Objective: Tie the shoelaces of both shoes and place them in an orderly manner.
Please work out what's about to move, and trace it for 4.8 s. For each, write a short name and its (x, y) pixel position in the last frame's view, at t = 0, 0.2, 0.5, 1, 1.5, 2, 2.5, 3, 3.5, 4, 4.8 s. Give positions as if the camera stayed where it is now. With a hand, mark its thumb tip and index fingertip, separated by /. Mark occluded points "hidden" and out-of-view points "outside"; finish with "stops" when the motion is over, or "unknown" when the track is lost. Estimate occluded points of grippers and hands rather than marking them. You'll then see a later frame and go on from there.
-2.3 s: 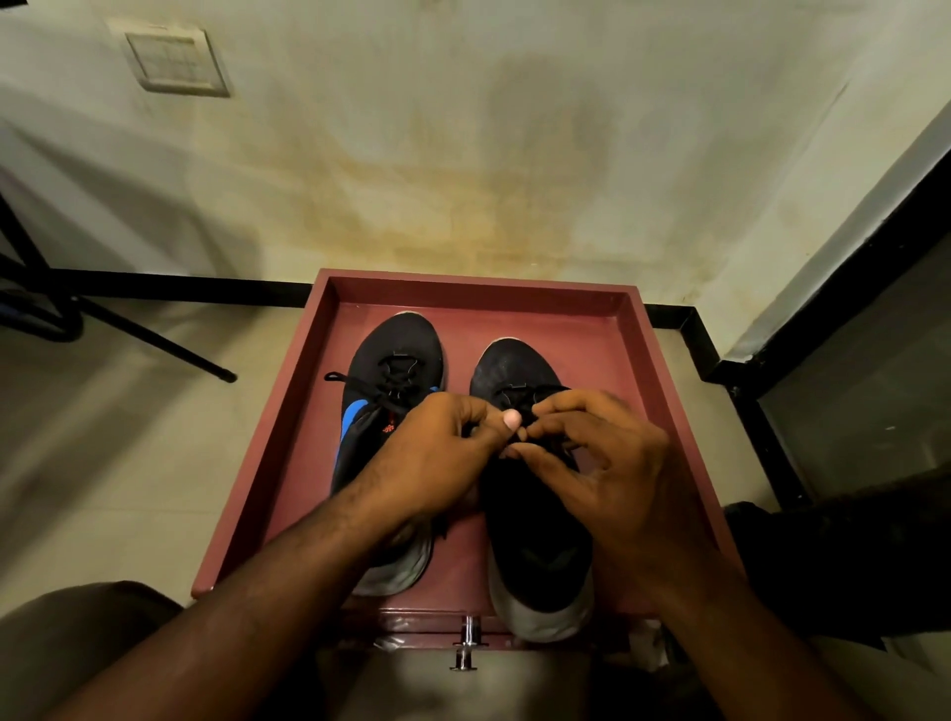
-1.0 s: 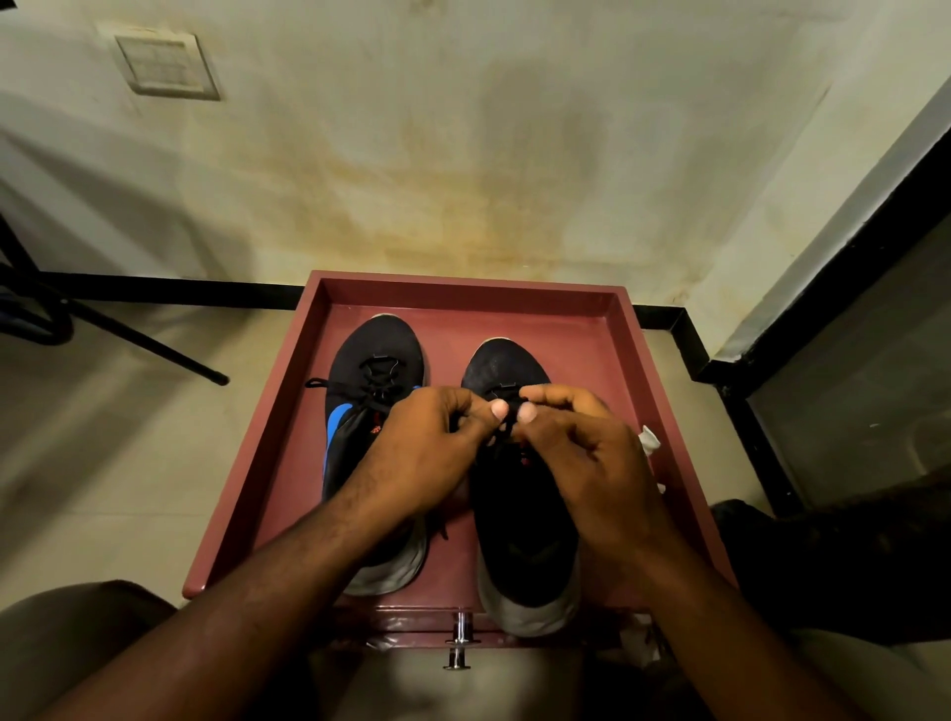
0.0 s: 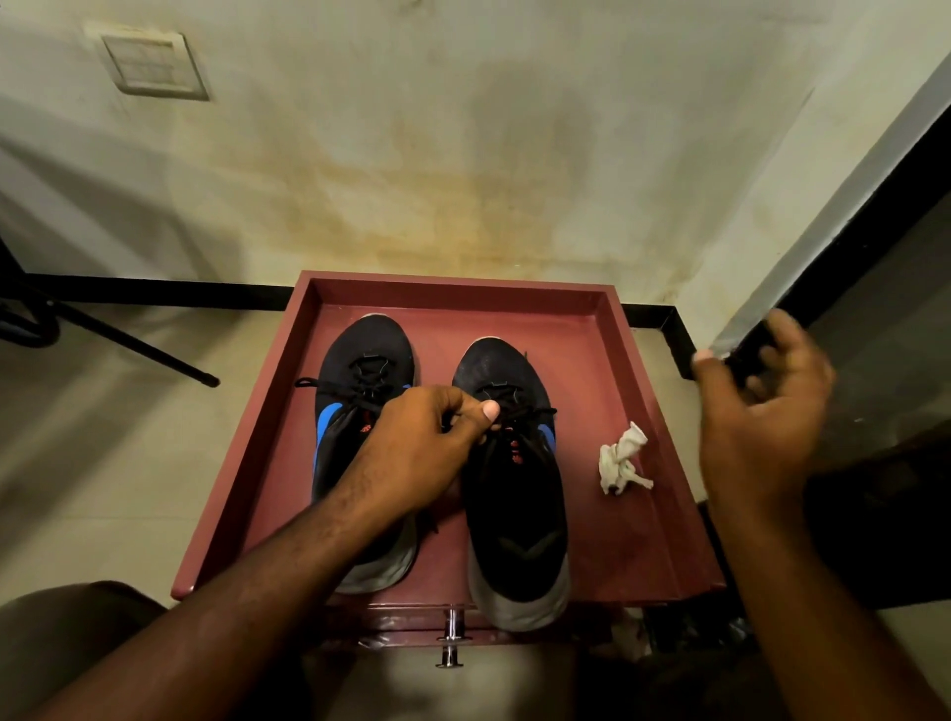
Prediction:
left hand: (495, 400)/(489, 432) (500, 403)/(492, 431) (489, 411)/(488, 415) (498, 396)/(507, 403) (508, 407)/(505, 383) (469, 415)/(439, 410) (504, 425)/(513, 397) (520, 430)/(485, 396) (531, 446)/(534, 415) (514, 422)/(493, 383) (499, 420)/(504, 427)
right hand: (710, 352)/(766, 315) (516, 437)/(516, 404) (567, 403)/(567, 407) (588, 371)/(562, 384) (536, 403)/(536, 380) (545, 398)/(542, 386) (540, 403)/(535, 388) (531, 409)/(530, 399) (531, 414)/(537, 395) (513, 446)/(523, 390) (530, 419)/(528, 413)

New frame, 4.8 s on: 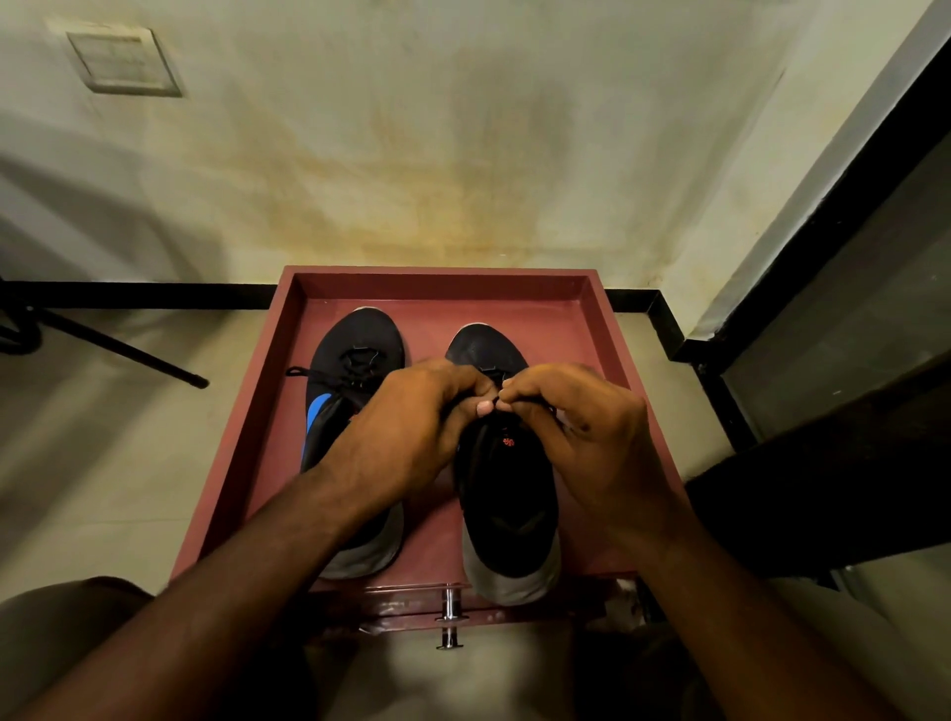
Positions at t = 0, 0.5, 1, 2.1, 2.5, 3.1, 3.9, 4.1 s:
black sneaker with blue logo: (345, 419) (345, 419) (345, 419) (395, 408) (402, 387) stops
black sneaker with blue logo: (502, 461) (504, 462) (501, 462) (483, 406) (484, 385) stops
left hand: (485, 400)/(491, 408) (489, 390)/(489, 383) (442, 413)/(441, 383) (424, 492)/(395, 461) (428, 457)/(410, 415) (420, 462)/(403, 437) (404, 385)/(401, 362) (389, 403)/(407, 362)
right hand: (516, 397)/(513, 391) (526, 379)/(531, 381) (577, 407)/(591, 421) (486, 490)/(490, 447) (496, 454)/(487, 392) (496, 455)/(486, 406) (485, 394)/(504, 352) (493, 389)/(504, 346)

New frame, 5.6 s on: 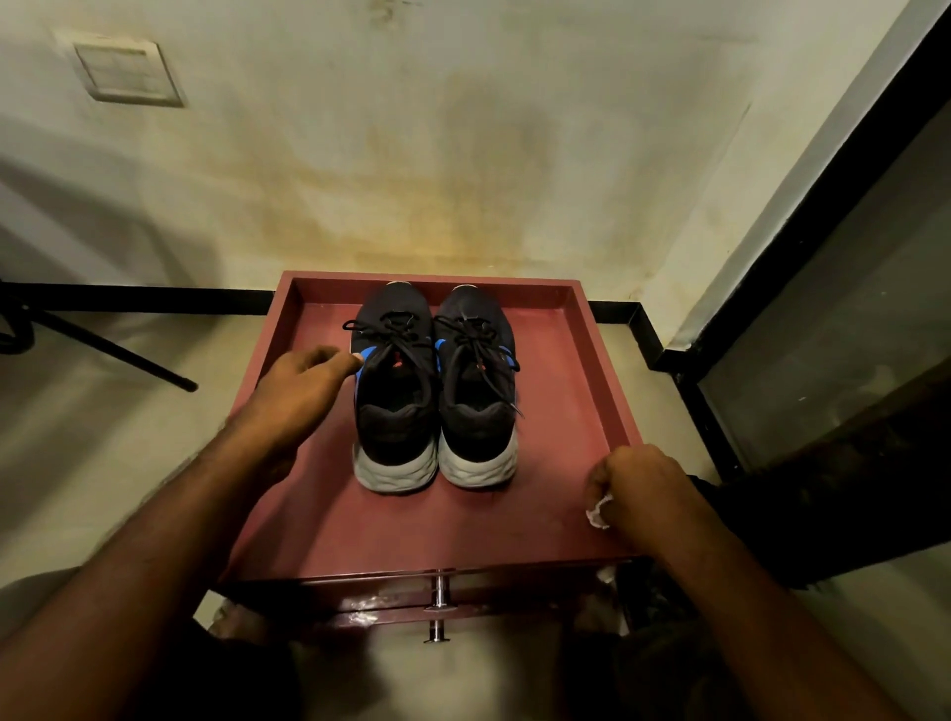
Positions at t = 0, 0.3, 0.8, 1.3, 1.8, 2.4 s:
black sneaker with blue logo: (395, 387) (395, 387) (395, 387) (395, 387) (393, 380) (394, 345)
black sneaker with blue logo: (475, 387) (475, 387) (475, 387) (475, 387) (469, 377) (475, 351)
crumpled white tissue: (600, 511) (590, 498) (573, 502) hidden hidden (549, 400)
left hand: (357, 352)/(364, 363) (381, 370)/(379, 368) (374, 352)/(376, 357) (406, 411)/(354, 337) (415, 399)/(410, 390) (419, 392)/(378, 361)
right hand: (602, 510)/(597, 504) (589, 498)/(585, 485) (590, 476)/(574, 484) (522, 426)/(520, 389) (457, 426)/(468, 350) (462, 443)/(477, 361)

